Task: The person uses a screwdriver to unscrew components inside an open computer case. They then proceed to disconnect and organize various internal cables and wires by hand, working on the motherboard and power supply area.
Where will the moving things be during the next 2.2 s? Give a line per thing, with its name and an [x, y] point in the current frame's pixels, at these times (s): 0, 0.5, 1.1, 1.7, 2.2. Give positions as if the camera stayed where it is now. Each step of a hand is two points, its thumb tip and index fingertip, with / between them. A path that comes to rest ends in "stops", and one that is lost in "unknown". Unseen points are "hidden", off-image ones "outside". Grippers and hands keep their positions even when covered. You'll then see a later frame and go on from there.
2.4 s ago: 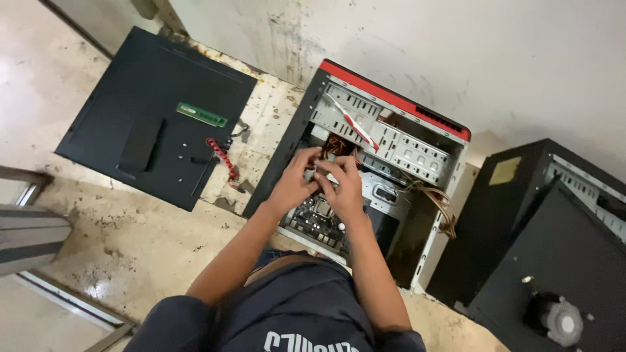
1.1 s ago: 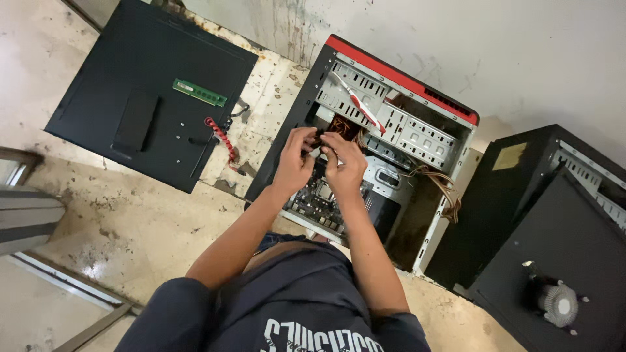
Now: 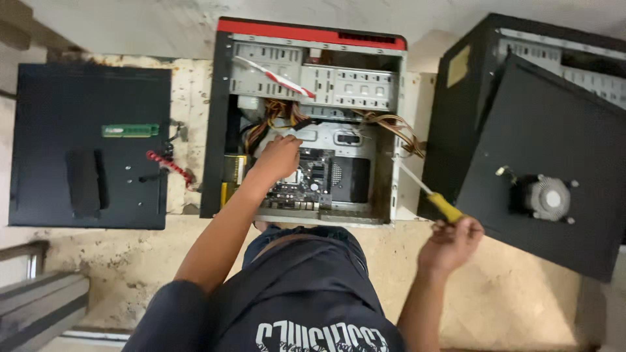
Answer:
yellow-handled screwdriver: [430, 194] [414, 210] [417, 236] [410, 208] [409, 189]
left hand: [296, 155]/[301, 144] [295, 160]/[296, 147] [291, 159]/[296, 148] [301, 174]/[308, 153] [316, 191]/[318, 171]
right hand: [469, 220]/[469, 223] [449, 237]/[458, 237] [442, 263]/[437, 263] [417, 233]/[417, 239] [396, 224]/[405, 212]

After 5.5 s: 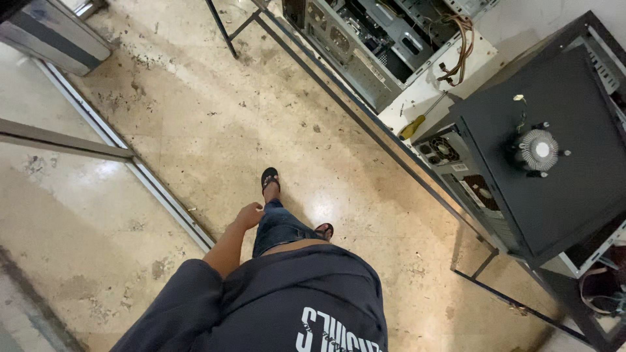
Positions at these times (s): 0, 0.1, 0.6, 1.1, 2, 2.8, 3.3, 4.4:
bundle of thin multicolored power wires: [465, 44] [465, 44] [465, 44] [465, 44] [465, 44] [456, 29] [412, 11] [395, 28]
left hand: [267, 210]/[263, 206] [263, 216]/[259, 211] [259, 224]/[257, 232] [244, 224]/[234, 222] [218, 157]/[209, 156] [221, 46]/[226, 51] outside outside

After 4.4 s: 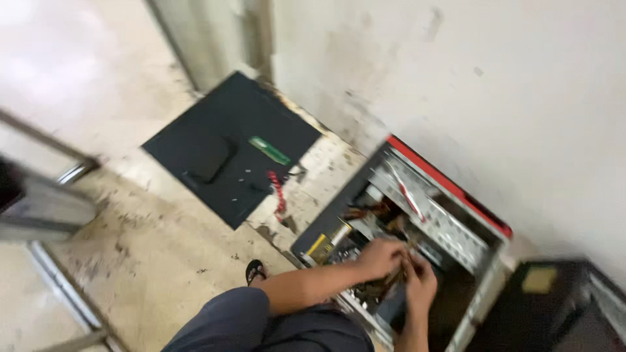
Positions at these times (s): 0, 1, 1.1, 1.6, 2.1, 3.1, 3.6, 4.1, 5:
bundle of thin multicolored power wires: [403, 258] [394, 265] [395, 266] [401, 256] [409, 260] [399, 254] [393, 264] [388, 268] [363, 253]
left hand: [400, 257]/[406, 257] [394, 249]/[396, 247] [394, 248]/[398, 246] [395, 239]/[399, 240] [395, 245]/[400, 245] [383, 225]/[380, 224] [385, 227]/[379, 223] [398, 250]/[396, 261] [381, 225]/[379, 230]
right hand: [406, 261]/[411, 255] [406, 264]/[408, 256] [412, 262]/[411, 255] [406, 266]/[411, 258] [424, 268]/[426, 265] [415, 272]/[417, 273] [405, 284]/[403, 278] [393, 276]/[396, 268] [394, 301]/[386, 301]

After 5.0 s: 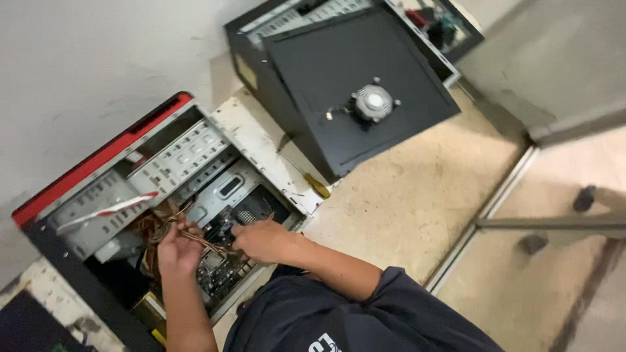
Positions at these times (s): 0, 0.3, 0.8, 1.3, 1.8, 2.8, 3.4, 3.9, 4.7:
bundle of thin multicolored power wires: [205, 242] [211, 230] [221, 202] [147, 233] [170, 216] [175, 212] [176, 212] [175, 206] [173, 202]
left hand: [173, 219]/[177, 224] [179, 219]/[182, 221] [197, 217]/[198, 213] [184, 222]/[192, 220] [203, 218]/[196, 213] [185, 214]/[178, 212] [185, 219]/[176, 211] [190, 223]/[176, 214] [190, 214]/[178, 213]
right hand: [241, 246]/[242, 251] [247, 227]/[258, 231] [228, 191]/[224, 187] [145, 237]/[130, 238] [167, 217]/[160, 225] [181, 212]/[174, 213] [180, 224]/[179, 221] [187, 220]/[189, 214] [185, 212]/[184, 208]

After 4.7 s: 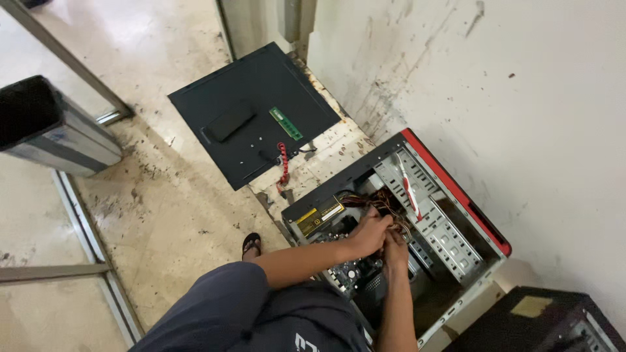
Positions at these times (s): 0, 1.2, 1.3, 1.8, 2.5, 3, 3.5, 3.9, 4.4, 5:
bundle of thin multicolored power wires: [396, 223] [394, 224] [395, 223] [402, 227] [395, 228] [398, 232] [399, 231] [398, 229] [396, 238] [395, 252]
left hand: [387, 237]/[390, 229] [387, 221]/[387, 218] [386, 222]/[389, 215] [388, 224]/[392, 215] [385, 222]/[384, 225] [384, 232]/[385, 229] [381, 235]/[385, 230] [385, 236]/[389, 226] [392, 236]/[392, 229] [409, 240]/[404, 229]
right hand: [384, 229]/[385, 227] [394, 227]/[386, 239] [397, 227]/[393, 239] [403, 231]/[401, 240] [406, 233]/[398, 235] [411, 236]/[400, 237] [412, 237]/[399, 238] [415, 237]/[403, 239] [395, 245]/[388, 248] [389, 269]/[384, 278]

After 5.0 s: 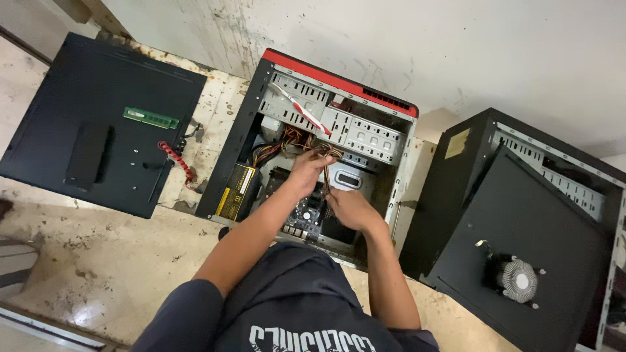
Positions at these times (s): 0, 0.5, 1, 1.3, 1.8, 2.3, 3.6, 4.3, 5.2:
bundle of thin multicolored power wires: [327, 176] [324, 177] [322, 181] [327, 168] [323, 180] [325, 181] [342, 178] [348, 173] [333, 184]
left hand: [333, 158]/[326, 149] [318, 145]/[325, 149] [320, 142]/[323, 147] [324, 141]/[328, 150] [333, 153]/[330, 152] [320, 157]/[334, 165] [322, 192]/[322, 188] [284, 193]/[289, 188] [305, 190]/[310, 193]
right hand: [327, 196]/[330, 205] [322, 215]/[329, 220] [330, 222]/[332, 220] [320, 179]/[333, 169] [325, 198]/[329, 201] [325, 213]/[329, 220] [352, 194]/[348, 193] [378, 176]/[376, 167] [327, 206]/[334, 216]

